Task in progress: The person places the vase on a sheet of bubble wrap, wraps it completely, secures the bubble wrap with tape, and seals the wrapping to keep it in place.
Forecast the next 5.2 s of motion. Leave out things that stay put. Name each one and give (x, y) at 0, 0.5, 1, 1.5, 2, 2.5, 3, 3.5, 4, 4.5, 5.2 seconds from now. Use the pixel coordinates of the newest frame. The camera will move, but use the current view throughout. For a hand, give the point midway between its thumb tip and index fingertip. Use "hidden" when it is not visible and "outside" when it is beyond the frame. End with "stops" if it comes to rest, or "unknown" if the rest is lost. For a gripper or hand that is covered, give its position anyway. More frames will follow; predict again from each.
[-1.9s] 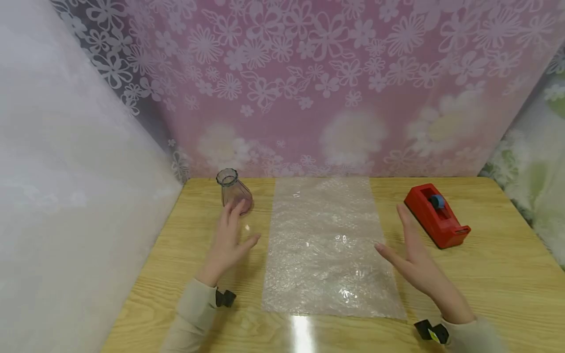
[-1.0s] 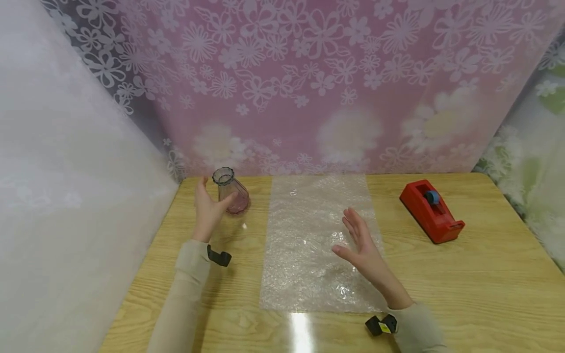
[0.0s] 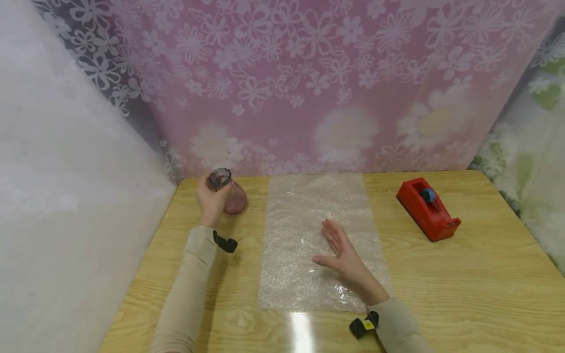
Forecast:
pink and blue glass vase: (230, 192) (232, 194) (237, 194) (255, 204) (276, 220) (299, 242) (314, 247) (318, 252) (324, 260) (327, 268) (325, 271)
left hand: (230, 175) (235, 177) (242, 176) (259, 184) (280, 199) (304, 221) (314, 227) (313, 231) (312, 246) (310, 265) (307, 271)
right hand: (326, 238) (326, 241) (326, 242) (327, 242) (327, 242) (330, 247) (331, 250) (335, 252) (344, 258) (349, 264) (344, 267)

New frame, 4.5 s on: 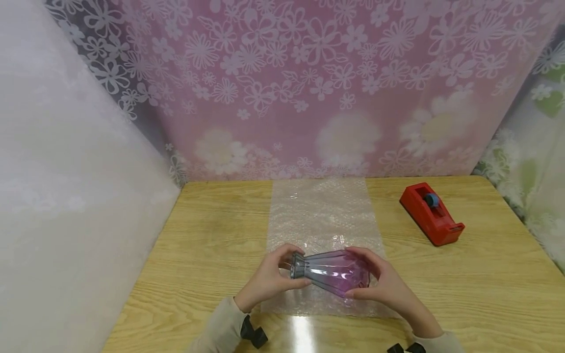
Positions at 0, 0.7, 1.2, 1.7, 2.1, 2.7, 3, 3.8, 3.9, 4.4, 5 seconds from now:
left hand: (313, 268) (311, 275) (328, 276) (346, 291) (347, 293) (345, 290) (345, 286) (345, 291) (346, 291) (353, 284) (353, 282)

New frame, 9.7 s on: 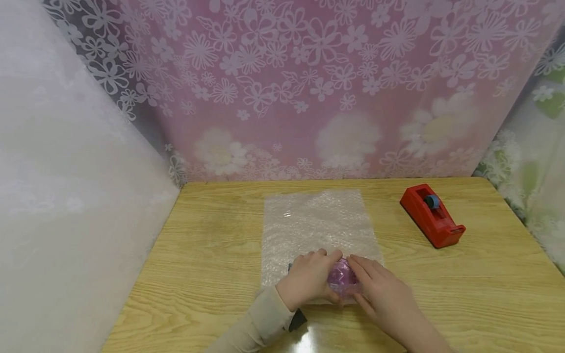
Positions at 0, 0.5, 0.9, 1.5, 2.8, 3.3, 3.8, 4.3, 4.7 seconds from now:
pink and blue glass vase: (326, 277) (325, 277) (325, 279) (326, 278) (325, 276) (325, 270) stops
left hand: (346, 284) (345, 283) (346, 283) (343, 283) (331, 276) (332, 265) (339, 265) (336, 250) (333, 255)
right hand: (354, 275) (349, 292) (347, 289) (344, 283) (342, 277) (344, 271) (344, 268) (344, 265) (338, 269)

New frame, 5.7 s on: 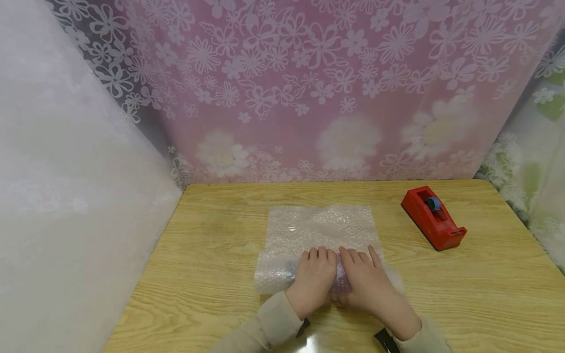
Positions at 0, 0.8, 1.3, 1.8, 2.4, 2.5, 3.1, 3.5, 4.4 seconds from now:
bubble wrap sheet: (325, 257) (324, 257) (324, 257) (325, 260) (326, 260) (327, 260) (326, 258) (328, 263) (329, 267)
left hand: (333, 266) (332, 272) (332, 276) (335, 282) (335, 280) (335, 279) (335, 267) (338, 277) (340, 285)
right hand: (342, 273) (342, 276) (341, 276) (343, 276) (340, 277) (340, 277) (342, 275) (341, 280) (341, 286)

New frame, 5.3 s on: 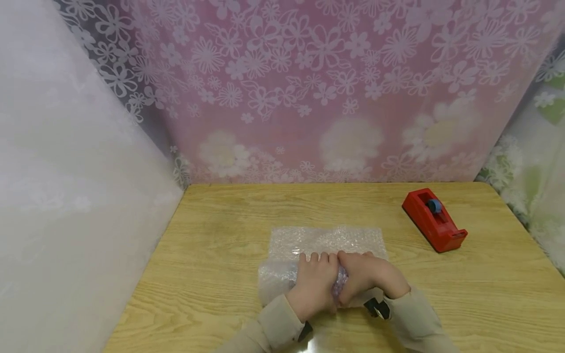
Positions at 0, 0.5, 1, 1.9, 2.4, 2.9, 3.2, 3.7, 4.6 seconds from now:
pink and blue glass vase: (327, 279) (327, 277) (327, 277) (326, 271) (326, 267) (326, 262) (326, 259) (326, 256) (325, 254)
bubble wrap sheet: (330, 270) (332, 268) (331, 268) (329, 265) (329, 261) (329, 258) (328, 255) stops
left hand: (338, 285) (338, 282) (338, 281) (339, 274) (337, 268) (336, 265) (335, 262) stops
right hand: (344, 286) (342, 279) (341, 276) (339, 272) (339, 267) (340, 266) (340, 265) (340, 261) (338, 254)

